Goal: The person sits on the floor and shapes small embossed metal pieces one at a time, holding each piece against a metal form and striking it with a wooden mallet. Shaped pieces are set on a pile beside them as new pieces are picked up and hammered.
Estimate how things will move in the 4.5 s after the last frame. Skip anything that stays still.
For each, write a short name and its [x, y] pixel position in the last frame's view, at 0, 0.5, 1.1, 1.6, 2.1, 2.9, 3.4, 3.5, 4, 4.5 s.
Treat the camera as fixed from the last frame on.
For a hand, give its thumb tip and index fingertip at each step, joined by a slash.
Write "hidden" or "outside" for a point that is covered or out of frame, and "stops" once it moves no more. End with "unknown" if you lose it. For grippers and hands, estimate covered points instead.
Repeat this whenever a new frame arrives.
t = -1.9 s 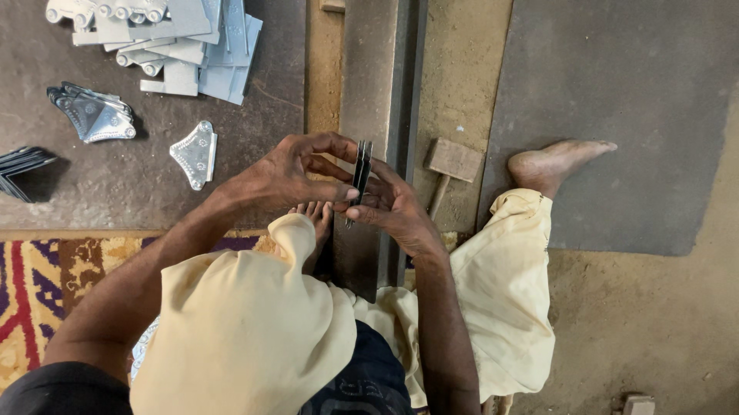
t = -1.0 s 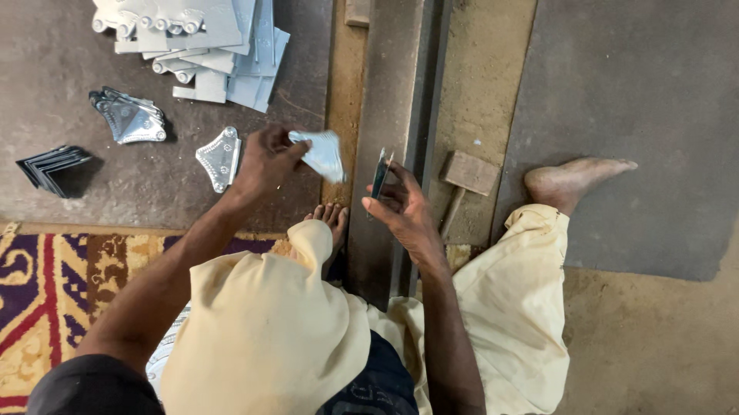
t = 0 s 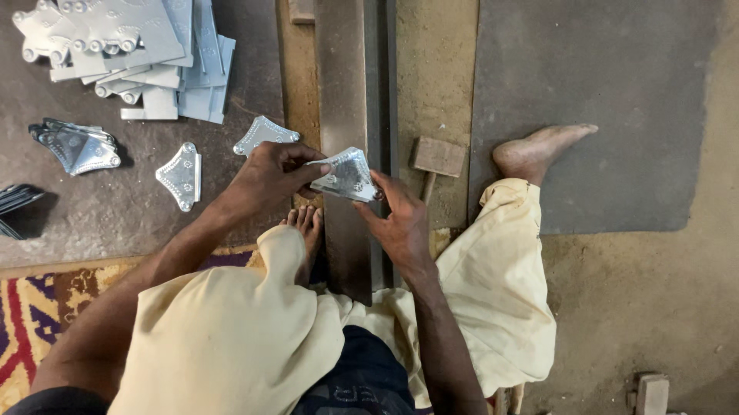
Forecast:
wooden mallet: [439, 160] [437, 159] [446, 145] [699, 36] [420, 68] [549, 44] [694, 44] [515, 40] [421, 87] [445, 165]
triangular embossed metal pieces: [348, 175] [367, 91] [369, 91] [368, 90] [365, 89] [368, 91] stops
left hand: [324, 169]/[327, 164] [342, 83]/[342, 89] [345, 86]/[344, 92] [346, 85]/[344, 91] [346, 83]/[344, 89] [345, 87]/[342, 93] [350, 85]/[348, 91] [350, 86]/[347, 93] [350, 87]/[345, 94] [359, 88]/[347, 97]
right hand: [356, 204]/[373, 170] [417, 209]/[436, 210] [433, 204]/[424, 227] [503, 186]/[469, 183] [416, 173]/[406, 196] [467, 200]/[446, 216] [489, 190]/[465, 191] [444, 163]/[436, 171] [415, 183]/[410, 202] [438, 218]/[436, 235]

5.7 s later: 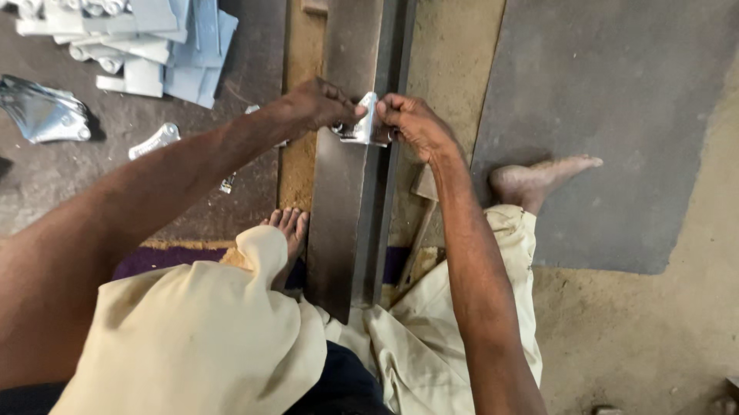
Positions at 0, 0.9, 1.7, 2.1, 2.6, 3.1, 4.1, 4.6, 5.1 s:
wooden mallet: [427, 184] [427, 184] [437, 180] [428, 111] [451, 115] [597, 111] [441, 174] [431, 170] [425, 169]
triangular embossed metal pieces: [366, 121] [364, 113] [360, 102] [360, 103] [362, 100] [364, 104] [343, 120] [350, 107] [363, 105]
left hand: [368, 114]/[354, 117] [357, 107]/[349, 110] [357, 97]/[346, 102] [356, 100]/[346, 106] [354, 95]/[346, 99] [356, 98]/[344, 107] [363, 113]/[345, 89] [349, 64]/[354, 72] [353, 97]/[346, 97]
right hand: [375, 105]/[375, 113] [415, 204]/[432, 207] [425, 229]/[417, 234] [421, 208]/[400, 228] [437, 210]/[413, 220] [465, 200]/[440, 209] [413, 253]/[403, 269] [402, 247]/[392, 266] [403, 246]/[390, 265]

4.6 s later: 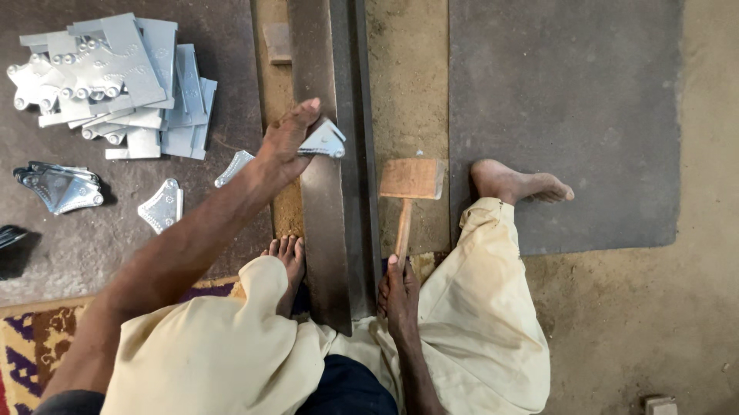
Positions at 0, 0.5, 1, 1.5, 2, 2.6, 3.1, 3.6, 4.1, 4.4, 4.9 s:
wooden mallet: [411, 182] [405, 183] [408, 142] [400, 136] [420, 188] stops
triangular embossed metal pieces: [323, 139] [336, 135] [339, 138] [332, 134] [372, 176] [344, 219] [217, 198] hidden hidden hidden hidden
triangular embossed metal pieces: [236, 167] [236, 167] [236, 167] [236, 167] [236, 167] [236, 167] [236, 167] [236, 167] [236, 167] [191, 184] [276, 151]
left hand: [314, 103]/[321, 109] [325, 131]/[320, 132] [331, 133]/[325, 139] [329, 129]/[325, 133] [349, 210]/[359, 201] [334, 207]/[333, 189] [197, 194]/[191, 190] [63, 178]/[5, 171] [253, 184]/[220, 158] [258, 185]/[222, 159] [303, 126]/[306, 122]
right hand: [395, 257]/[389, 277] [395, 256]/[386, 277] [397, 233]/[386, 247] [389, 217]/[384, 243] [419, 231]/[398, 228] [347, 222]/[339, 210] [299, 216]/[304, 202] [290, 225]/[294, 218] [325, 218]/[328, 214] [413, 237]/[413, 240] [395, 252]/[407, 256]

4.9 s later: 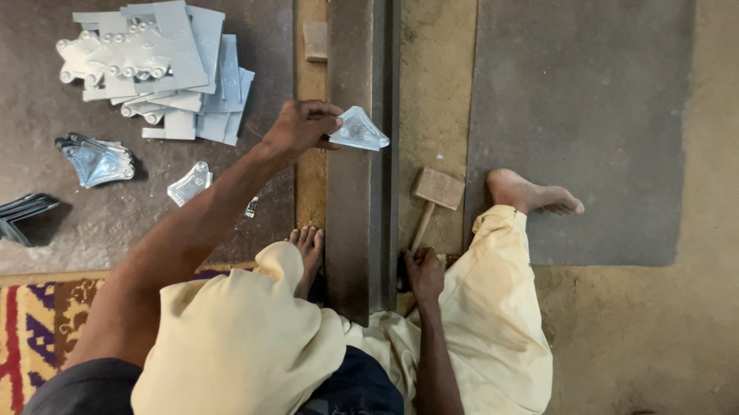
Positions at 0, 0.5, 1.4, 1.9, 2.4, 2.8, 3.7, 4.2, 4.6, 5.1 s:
wooden mallet: [439, 191] [461, 171] [408, 94] [673, 124] [424, 121] [535, 126] [399, 91] [447, 134] [435, 198] [430, 203]
triangular embossed metal pieces: [358, 130] [373, 126] [370, 128] [373, 128] [371, 127] [374, 129] [371, 129] [369, 127] [374, 128] [370, 156]
left hand: [337, 120]/[339, 117] [352, 121]/[351, 125] [355, 119]/[351, 121] [353, 123]/[350, 127] [355, 121]/[350, 127] [354, 120]/[350, 126] [352, 123]/[349, 125] [354, 125]/[346, 131] [366, 121]/[358, 126] [366, 150]/[356, 153]
right hand: [407, 253]/[418, 258] [426, 237]/[420, 259] [402, 193]/[398, 212] [466, 212]/[448, 215] [416, 217]/[408, 235] [433, 226]/[422, 233] [420, 197]/[413, 209] [423, 222]/[416, 245] [428, 252]/[427, 267] [374, 141]/[378, 150]

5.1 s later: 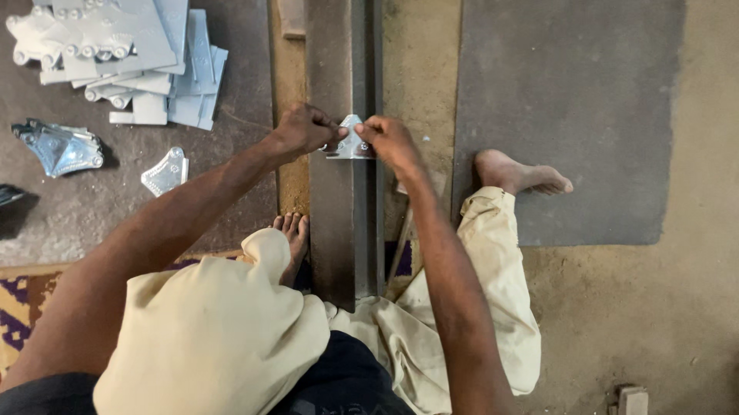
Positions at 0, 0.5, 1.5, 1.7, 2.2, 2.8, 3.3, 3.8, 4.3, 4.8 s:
wooden mallet: [425, 184] [425, 184] [418, 185] [418, 185] [465, 154] [574, 144] [402, 99] [431, 153] [435, 156] [436, 116]
triangular embossed metal pieces: [352, 138] [350, 144] [351, 126] [350, 117] [348, 119] [352, 122] [350, 121] [367, 121] [347, 114] [352, 115]
left hand: [349, 132]/[339, 136] [353, 140]/[345, 145] [344, 121]/[338, 127] [344, 110]/[336, 116] [342, 113]/[332, 118] [345, 116]/[335, 122] [347, 117]/[340, 122] [357, 141]/[373, 135] [347, 109]/[338, 114] [343, 111]/[333, 121]
right hand: [357, 123]/[361, 133] [356, 132]/[354, 141] [396, 220]/[415, 223] [398, 230]/[409, 235] [454, 225]/[429, 241] [446, 202]/[419, 213] [405, 181]/[393, 206] [413, 223]/[403, 249] [420, 228]/[403, 249] [429, 202]/[408, 226]

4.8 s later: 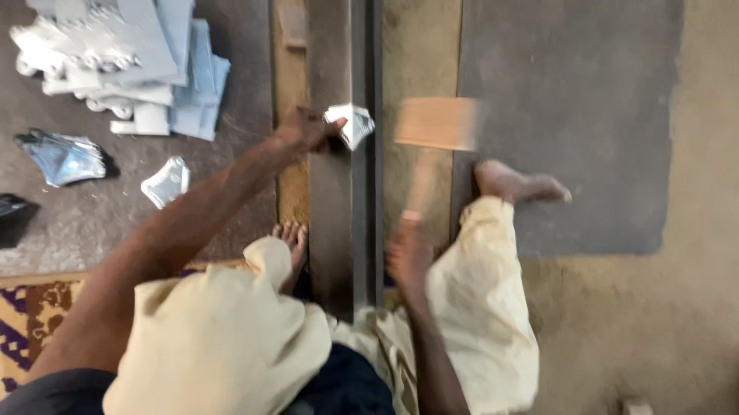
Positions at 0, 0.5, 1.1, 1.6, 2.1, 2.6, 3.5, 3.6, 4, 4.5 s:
wooden mallet: [436, 127] [521, 111] [521, 147] [470, 181] [407, 194] stops
triangular embossed metal pieces: [352, 124] [355, 125] [263, 116] [237, 170] [102, 159] hidden hidden hidden hidden hidden
triangular embossed metal pieces: [167, 182] [167, 182] [167, 182] [167, 182] [167, 182] [163, 187] [237, 152] [273, 163] [316, 191] [318, 196]
left hand: [343, 121]/[333, 130] [345, 120]/[334, 132] [272, 150]/[265, 144] [246, 184]/[223, 157] [100, 155]/[83, 161] [175, 187]/[127, 162] [238, 158]/[229, 131] [269, 164]/[254, 127] [321, 199]/[315, 153] [320, 227]/[330, 173]
right hand: [430, 213]/[409, 237] [440, 203]/[416, 221] [439, 212]/[427, 229] [420, 168]/[413, 188] [400, 230]/[404, 249] [399, 241]/[401, 255] [393, 224]/[411, 211] [363, 217]/[383, 192] [309, 212]/[327, 160] [316, 233]/[327, 182]

